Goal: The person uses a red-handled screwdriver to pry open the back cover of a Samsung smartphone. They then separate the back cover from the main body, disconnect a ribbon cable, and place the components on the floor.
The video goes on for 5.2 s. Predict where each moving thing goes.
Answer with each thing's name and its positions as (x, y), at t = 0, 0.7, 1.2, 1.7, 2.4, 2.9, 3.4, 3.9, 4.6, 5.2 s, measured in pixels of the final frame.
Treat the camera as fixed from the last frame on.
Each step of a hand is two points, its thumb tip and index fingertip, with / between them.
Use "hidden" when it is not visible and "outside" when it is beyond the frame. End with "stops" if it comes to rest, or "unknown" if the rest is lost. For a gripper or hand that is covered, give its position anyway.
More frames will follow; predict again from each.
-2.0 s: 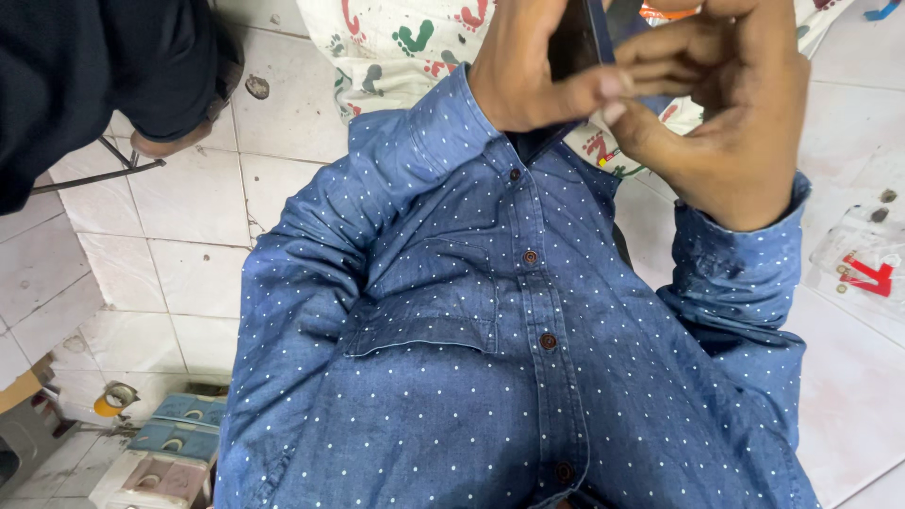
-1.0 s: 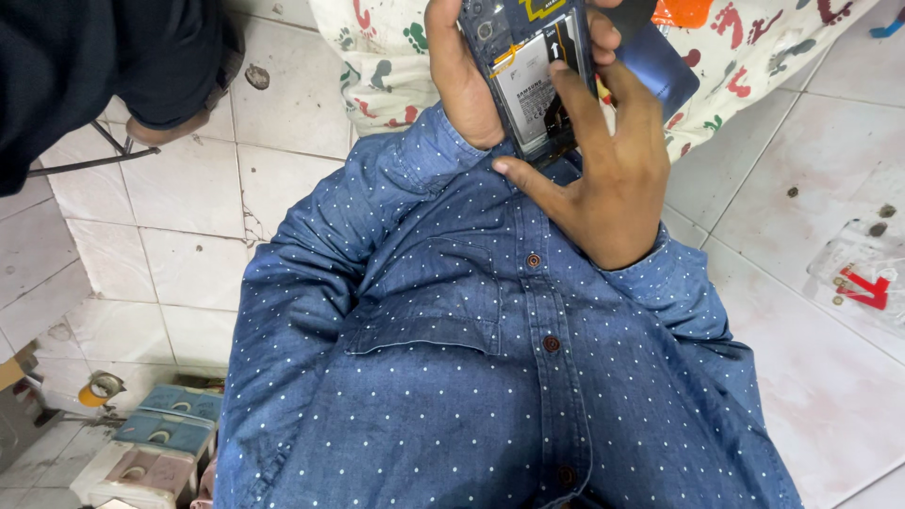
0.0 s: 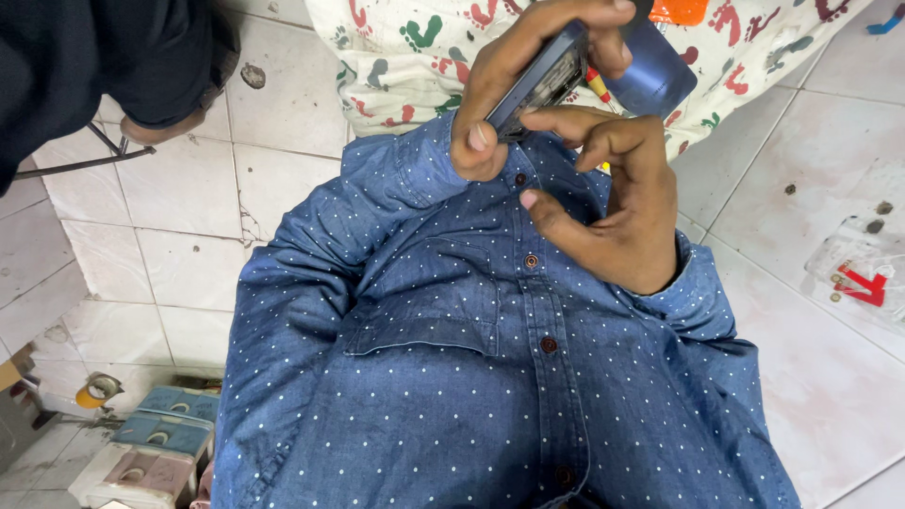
Samsung smartphone body: (537, 82) (527, 77) (518, 83) (521, 90) (531, 91) (531, 94) (530, 94) (531, 92) (524, 96) (525, 154)
dark blue phone midframe housing: (540, 76) (523, 69) (513, 73) (516, 80) (527, 84) (526, 86) (525, 86) (526, 86) (524, 89) (533, 153)
left hand: (469, 134)/(609, 3) (413, 56)/(566, 2) (397, 14)/(556, 16) (418, 19)/(569, 17) (442, 2)/(583, 22) (437, 8)/(577, 12) (431, 5)/(578, 15) (425, 13)/(578, 18) (445, 7)/(588, 29) (578, 42)/(628, 117)
right hand: (527, 193)/(591, 162) (501, 179)/(572, 108) (512, 164)/(541, 77) (513, 168)/(548, 69) (517, 168)/(582, 65) (519, 169)/(596, 70) (520, 168)/(599, 72) (521, 169)/(602, 79) (546, 171)/(638, 68) (576, 137)/(618, 19)

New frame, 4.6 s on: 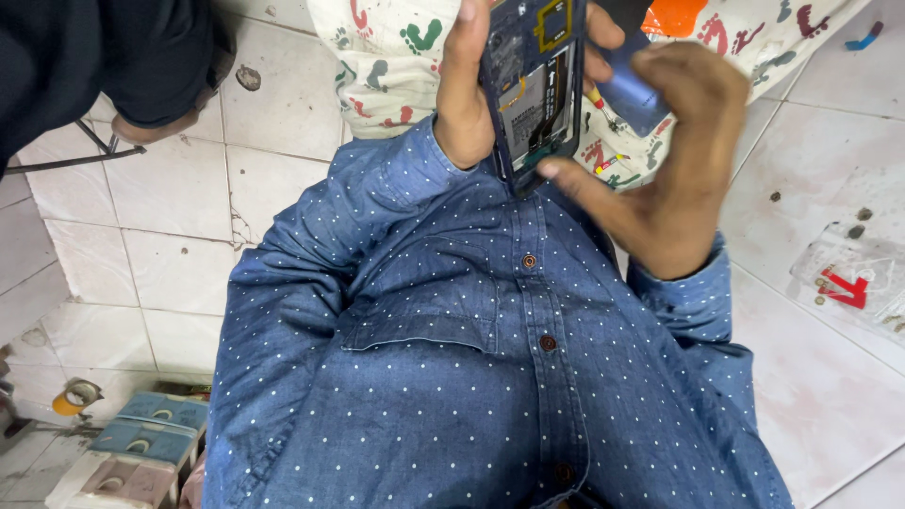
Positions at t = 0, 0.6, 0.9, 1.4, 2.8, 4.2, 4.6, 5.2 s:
Samsung smartphone body: (532, 92) (531, 149) (535, 152) (533, 152) (505, 87) (554, 112) (509, 112) (490, 108)
dark blue phone midframe housing: (534, 82) (543, 141) (547, 145) (543, 145) (540, 85) (646, 58) stops
left hand: (459, 1)/(594, 30) (591, 36)/(631, 116) (595, 48)/(628, 124) (605, 39)/(620, 127) outside/(561, 12) (472, 96)/(605, 53) (381, 7)/(538, 25) (343, 13)/(512, 22)
right hand: (550, 167)/(645, 65) (580, 135)/(626, 18) (577, 138)/(636, 32) (571, 139)/(627, 45) (517, 179)/(624, 57) (575, 174)/(654, 186) (635, 157)/(724, 148) (566, 192)/(637, 139)

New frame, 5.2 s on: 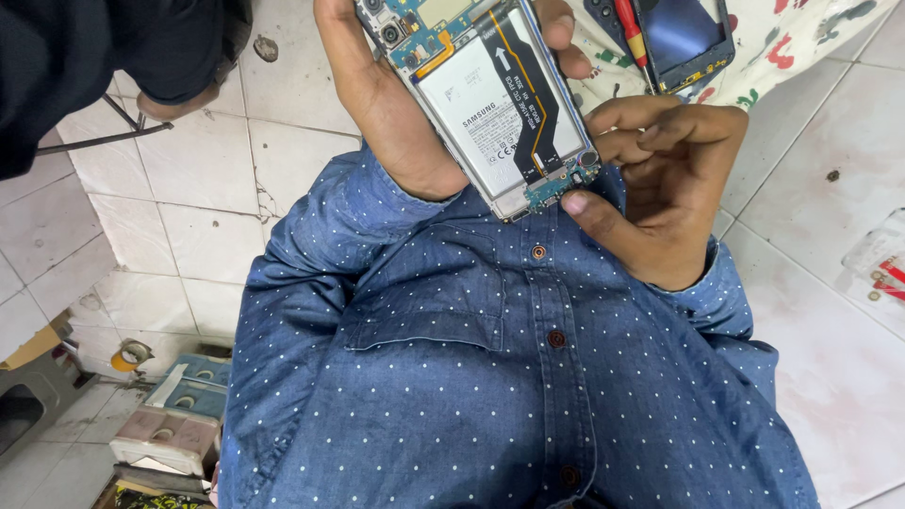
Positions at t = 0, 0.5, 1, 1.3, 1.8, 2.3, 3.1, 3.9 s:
Samsung smartphone body: (485, 99) (487, 98) (494, 93) (528, 114) (551, 122) (556, 123) (566, 136) (510, 118)
left hand: outside outside/(505, 3) (342, 41)/(557, 3) (429, 151)/(600, 37) (492, 201)/(611, 43) (481, 197)/(611, 62) (493, 205)/(623, 72) (398, 226)/(483, 14)
right hand: (575, 189)/(657, 132) (575, 183)/(644, 139) (576, 168)/(667, 167) (525, 154)/(611, 172) (528, 163)/(619, 178) (540, 163)/(616, 174) (567, 163)/(678, 120) (536, 197)/(565, 163)

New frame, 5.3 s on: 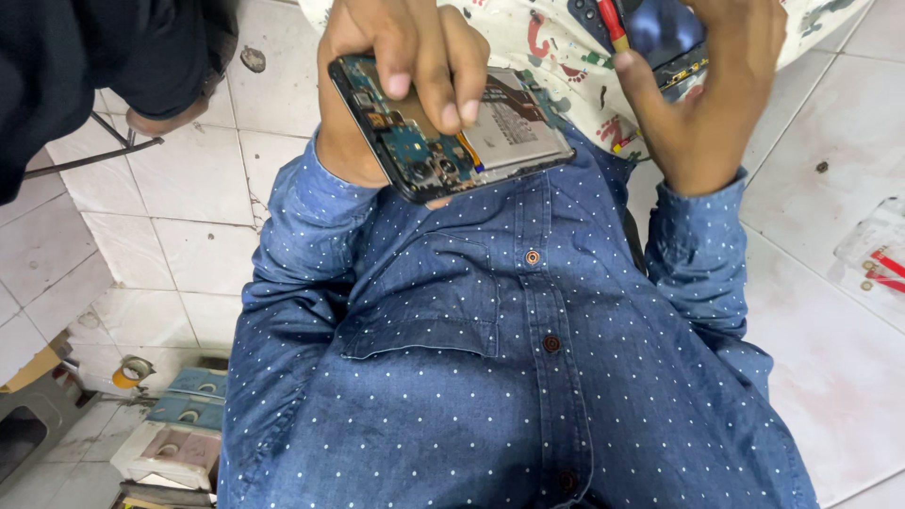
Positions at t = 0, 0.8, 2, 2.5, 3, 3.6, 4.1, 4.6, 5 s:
Samsung smartphone body: (455, 124) (447, 80) (452, 78) (450, 77) (448, 78) (483, 84) (517, 123) (508, 147) (508, 153)
dark blue phone midframe housing: (662, 31) (643, 20) (637, 20) (634, 18) (658, 25) (720, 68) (595, 96) (561, 115) (559, 116)
left hand: (447, 167)/(394, 83) (448, 131)/(410, 6) (448, 124)/(440, 52) (447, 119)/(438, 45) (436, 117)/(440, 50) (480, 121)/(459, 7) (511, 158)/(517, 36) (477, 177)/(513, 51) (473, 185)/(535, 21)
right hand: (621, 81)/(666, 20) (603, 79)/outside (597, 68)/(616, 8) (598, 69)/(619, 1) (626, 100)/(642, 18) (728, 130)/(727, 31) (597, 213)/(596, 133) (577, 232)/(566, 166) (575, 226)/(567, 156)

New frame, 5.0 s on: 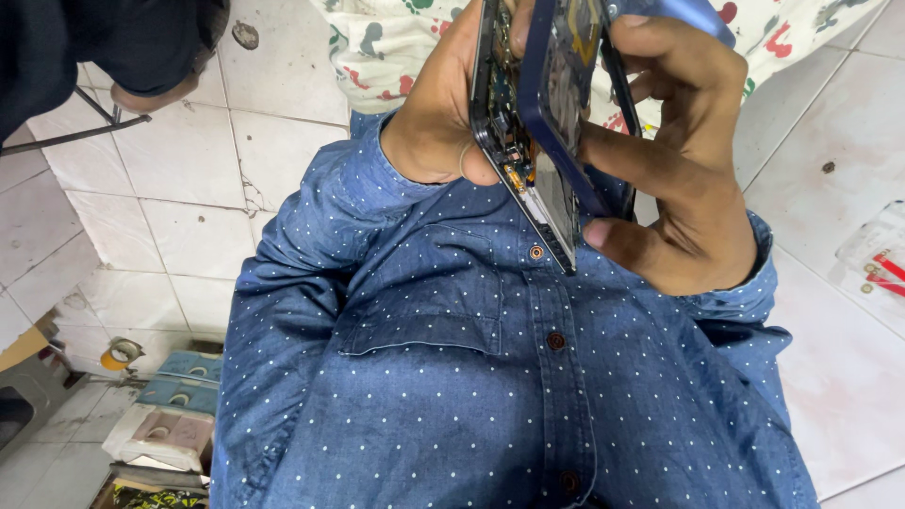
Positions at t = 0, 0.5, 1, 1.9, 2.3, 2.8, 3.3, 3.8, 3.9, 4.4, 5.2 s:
Samsung smartphone body: (520, 148) (512, 145) (516, 154) (520, 154) (520, 155) (522, 157) (522, 157) (513, 138) (515, 135) (501, 129) (548, 102)
dark blue phone midframe housing: (580, 113) (582, 112) (560, 106) (563, 113) (567, 114) (561, 114) (551, 117) (530, 113) (529, 112) (523, 124) (583, 79)
left hand: (484, 183)/(553, 4) (477, 182)/outside (481, 175)/outside (470, 168)/outside (476, 177)/outside (481, 184)/outside (501, 189)/outside (487, 199)/outside (482, 194)/(518, 10) (514, 216)/outside (546, 72)/(538, 14)
right hand: (588, 226)/(583, 153) (598, 238)/(585, 156) (594, 234)/(568, 148) (602, 237)/(577, 157) (605, 239)/(574, 162) (606, 237)/(573, 160) (586, 226)/(567, 150) (550, 208)/(562, 146) (543, 213)/(567, 160) (534, 217)/(571, 182) (583, 97)/(578, 85)

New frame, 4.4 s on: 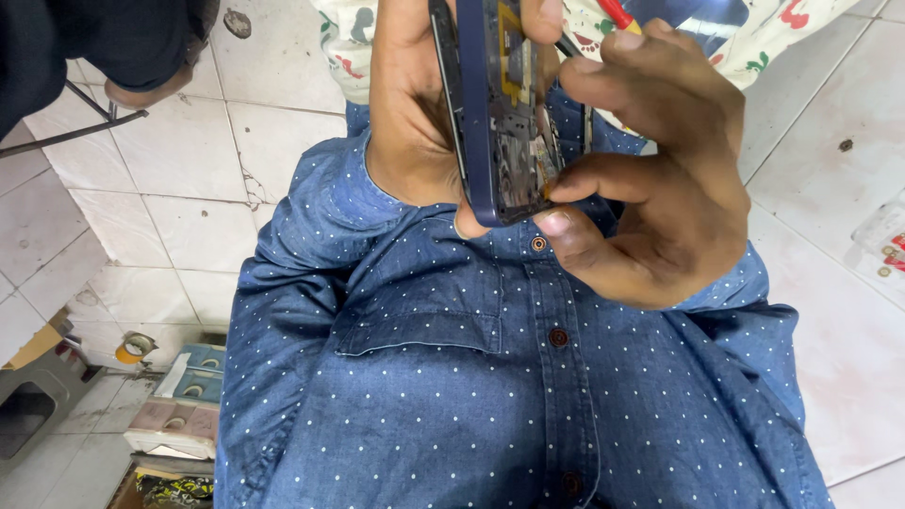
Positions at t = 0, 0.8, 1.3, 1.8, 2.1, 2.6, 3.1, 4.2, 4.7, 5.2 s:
Samsung smartphone body: (488, 120) (541, 86) (520, 72) (521, 70) (523, 59) (523, 47) (524, 49) (523, 49) (519, 31) (474, 94)
dark blue phone midframe housing: (512, 113) (577, 60) (559, 44) (561, 41) (568, 32) (569, 21) (568, 23) (569, 23) (530, 18) (497, 45)
left hand: (506, 211)/outside (537, 55)/outside outside outside outside outside outside outside outside outside
right hand: (527, 212)/(566, 173) (578, 80)/(573, 66) (576, 35)/(556, 33) (578, 37)/(561, 39) (578, 37)/(560, 28) (576, 37)/(558, 26) (575, 37)/(557, 27) (577, 39)/(557, 29) (541, 87)/(554, 24) (521, 78)/(523, 44)

